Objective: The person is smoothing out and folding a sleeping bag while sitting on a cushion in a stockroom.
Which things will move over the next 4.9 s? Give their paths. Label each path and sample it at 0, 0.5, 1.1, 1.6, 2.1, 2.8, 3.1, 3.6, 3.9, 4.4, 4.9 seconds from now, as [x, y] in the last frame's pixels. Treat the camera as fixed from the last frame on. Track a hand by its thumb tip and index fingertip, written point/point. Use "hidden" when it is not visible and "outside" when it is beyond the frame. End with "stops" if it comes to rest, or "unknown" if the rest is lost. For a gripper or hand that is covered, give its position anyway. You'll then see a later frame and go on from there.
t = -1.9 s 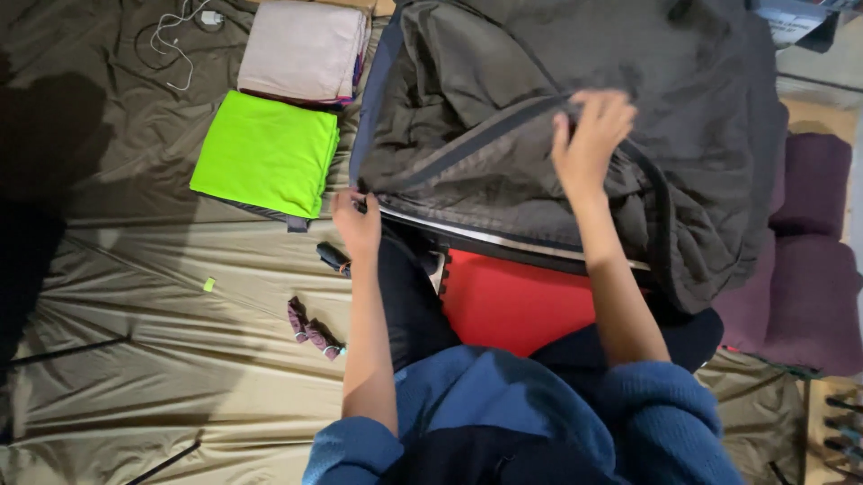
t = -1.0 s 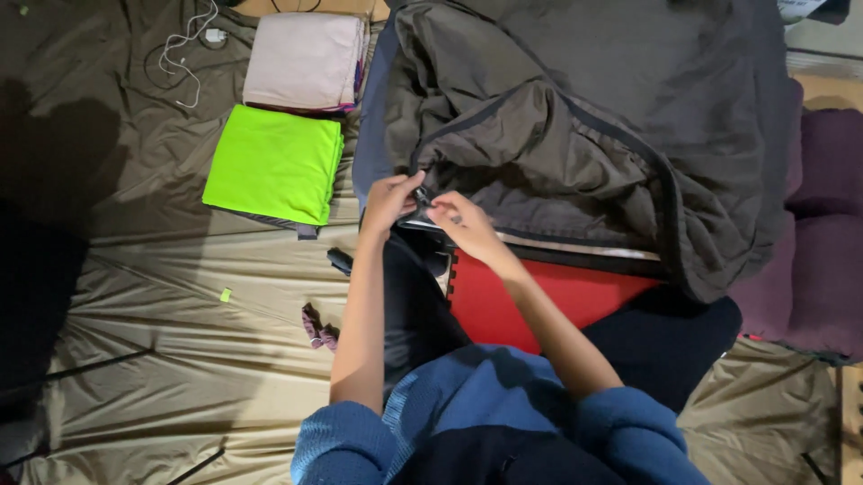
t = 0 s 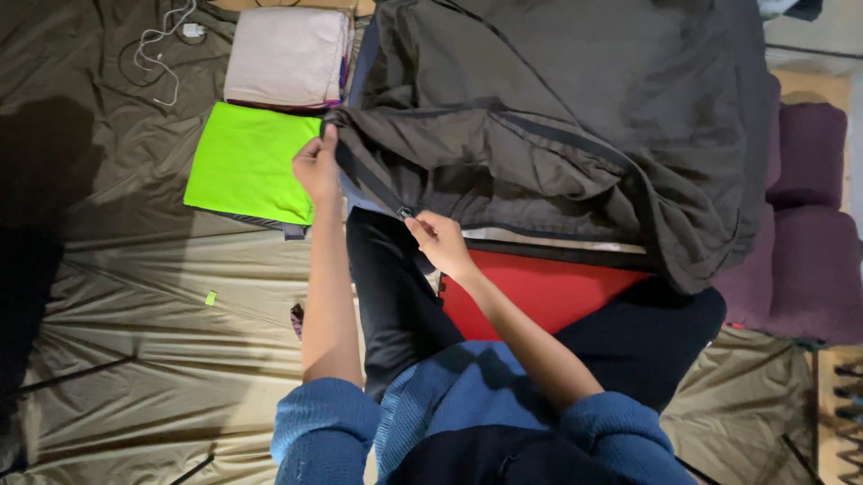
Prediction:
left hand: [331, 128]/[329, 156] [359, 149]/[333, 146] [434, 207]/[444, 201] [423, 203]/[435, 200] [421, 204]/[435, 199] [426, 219]/[433, 210] [425, 226]/[432, 213] [474, 240]/[477, 211] [468, 228]/[474, 214] [465, 225]/[470, 213] [461, 225]/[465, 208]
right hand: [411, 221]/[411, 230] [461, 232]/[466, 243] [473, 216]/[481, 227] [558, 228]/[565, 239] [616, 247]/[620, 253] [746, 139]/[743, 131] [727, 177]/[751, 153] [730, 238]/[756, 239] [751, 241]/[786, 236] [789, 256]/[787, 250] [741, 253]/[770, 258]

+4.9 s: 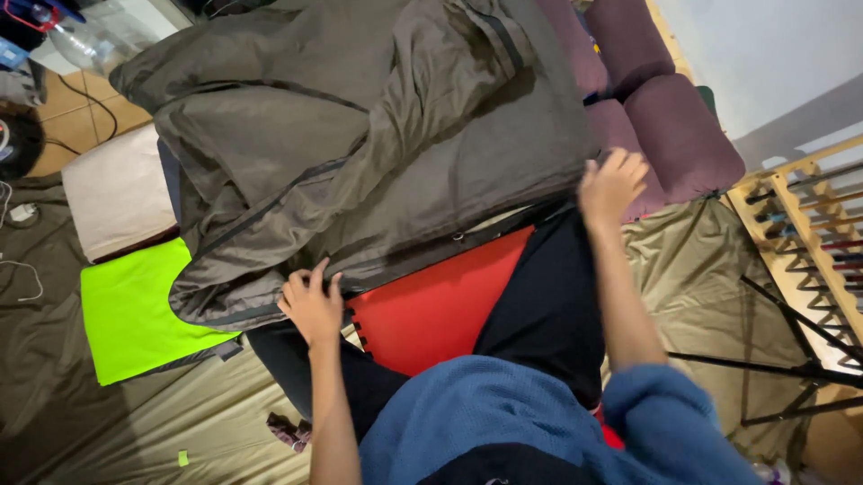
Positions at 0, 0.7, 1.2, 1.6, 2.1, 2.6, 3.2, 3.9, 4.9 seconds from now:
dark olive sleeping bag: [357, 141] [358, 142] [357, 143] [360, 145] [367, 140] [368, 135] [377, 133] [397, 106] [406, 98]
left hand: [337, 276]/[329, 261] [403, 258]/[415, 234] [401, 254]/[410, 233] [408, 250]/[413, 231] [499, 214]/[497, 206] [492, 211]/[489, 210] [513, 191]/[509, 181] [606, 140]/[603, 139] [583, 124]/[586, 125]
right hand: [589, 166]/[611, 159] [469, 241]/[471, 237] [517, 217]/[522, 214] [557, 197]/[563, 194] [561, 187]/[565, 187] [598, 167]/[605, 166] [603, 159]/[609, 161] [581, 170]/[585, 170] [578, 166]/[581, 167]

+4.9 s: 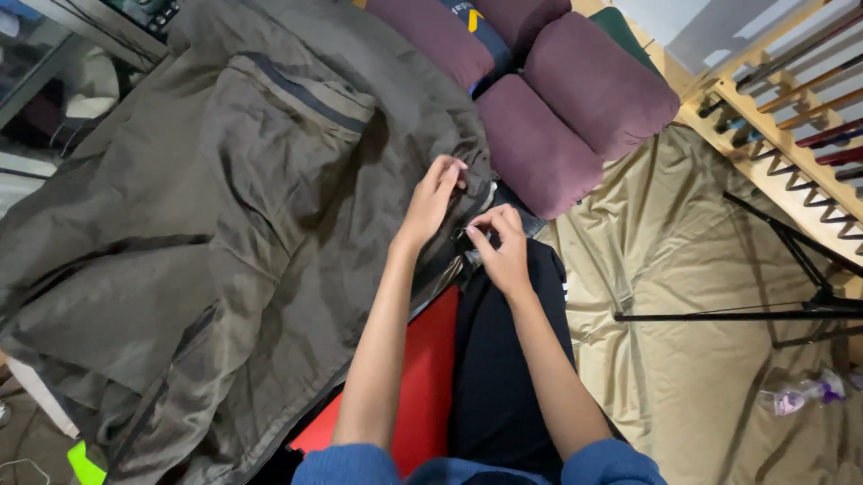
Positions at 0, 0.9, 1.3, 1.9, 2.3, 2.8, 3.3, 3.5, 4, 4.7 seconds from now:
dark olive sleeping bag: [229, 249] [226, 268] [229, 273] [240, 262] [233, 266] [233, 260] [235, 255] [235, 254] [235, 253] [227, 282]
left hand: [456, 171]/[462, 167] [455, 243]/[458, 204] [468, 210]/[448, 183] [432, 185]/[419, 175] [415, 196]/[418, 187] [421, 195]/[422, 185] [446, 202]/[430, 174] [441, 200]/[428, 173] [433, 195]/[429, 176] [430, 288]/[419, 251]
right hand: [467, 228]/[471, 226] [491, 160]/[492, 155] [494, 168]/[497, 162] [460, 182]/[455, 166] [434, 176]/[430, 163] [434, 200]/[446, 174] [455, 186]/[464, 169] [452, 191]/[474, 170] [457, 180]/[477, 166] [486, 179]/[497, 170]

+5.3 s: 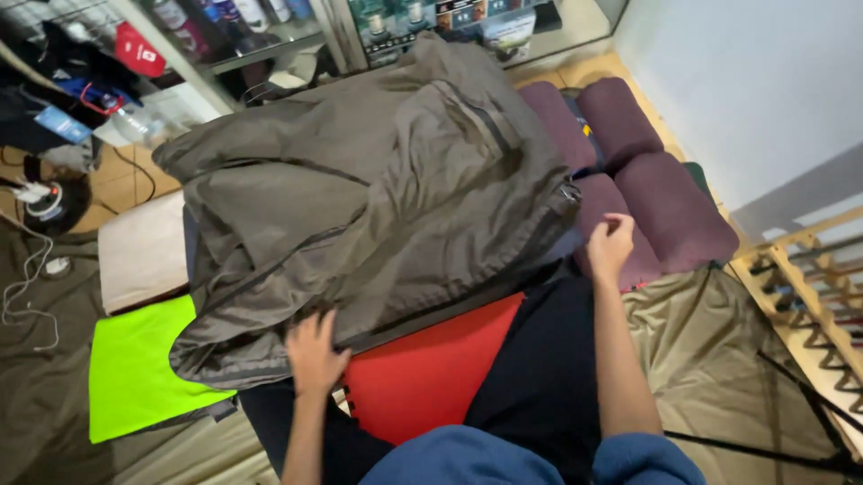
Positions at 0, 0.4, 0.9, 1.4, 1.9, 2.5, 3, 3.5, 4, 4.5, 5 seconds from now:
dark olive sleeping bag: [371, 209] [367, 200] [374, 196] [354, 207] [360, 212] [358, 165] [363, 192] [366, 188] stops
left hand: [352, 350]/[337, 307] [240, 343]/[220, 317] [215, 349]/[212, 321] [160, 384]/[152, 360] [167, 379]/[159, 371] [154, 350]/[141, 345] [170, 382]/[149, 380] [196, 372]/[184, 359] [197, 374]/[188, 355] [169, 377]/[166, 361] [193, 375]/[199, 367]
right hand: [601, 221]/[602, 214] [483, 140]/[485, 140] [481, 167]/[493, 143] [555, 188]/[552, 163] [609, 255]/[592, 241] unknown

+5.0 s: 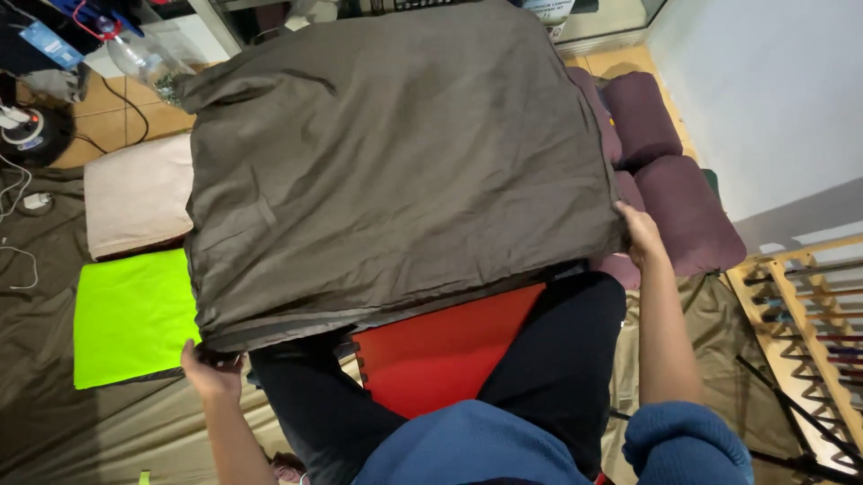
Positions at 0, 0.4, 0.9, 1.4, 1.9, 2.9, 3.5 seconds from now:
dark olive sleeping bag: [402, 172] [403, 185] [410, 221] [407, 189] [385, 171] [382, 172] [374, 160]
left hand: [197, 345]/[202, 337] [172, 372]/[139, 372] [166, 330]/[167, 325] [199, 144]/[171, 123] [122, 68]/[117, 63] [178, 111]/[171, 113] [169, 98]/[154, 97]
right hand: [619, 205]/[617, 212] [634, 218]/[638, 223] [612, 222]/[637, 203] [522, 115]/[529, 99] [522, 111]/[531, 105] [528, 37]/[545, 38] [537, 24]/[543, 14]

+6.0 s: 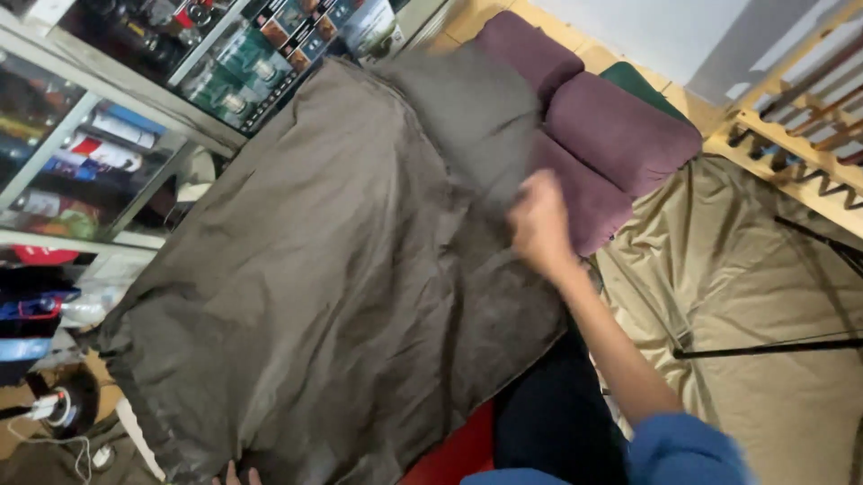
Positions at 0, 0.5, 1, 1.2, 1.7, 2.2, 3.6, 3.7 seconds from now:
dark olive sleeping bag: [344, 283] [323, 307] [292, 342] [290, 346] [298, 343] [289, 351] stops
right hand: [522, 209]/[522, 195] [486, 271]/[493, 250] [496, 259]/[503, 263] [499, 265]/[497, 256] [509, 250]/[517, 242] [543, 282]/[545, 269] [547, 273]/[562, 253] [543, 270]/[551, 248]

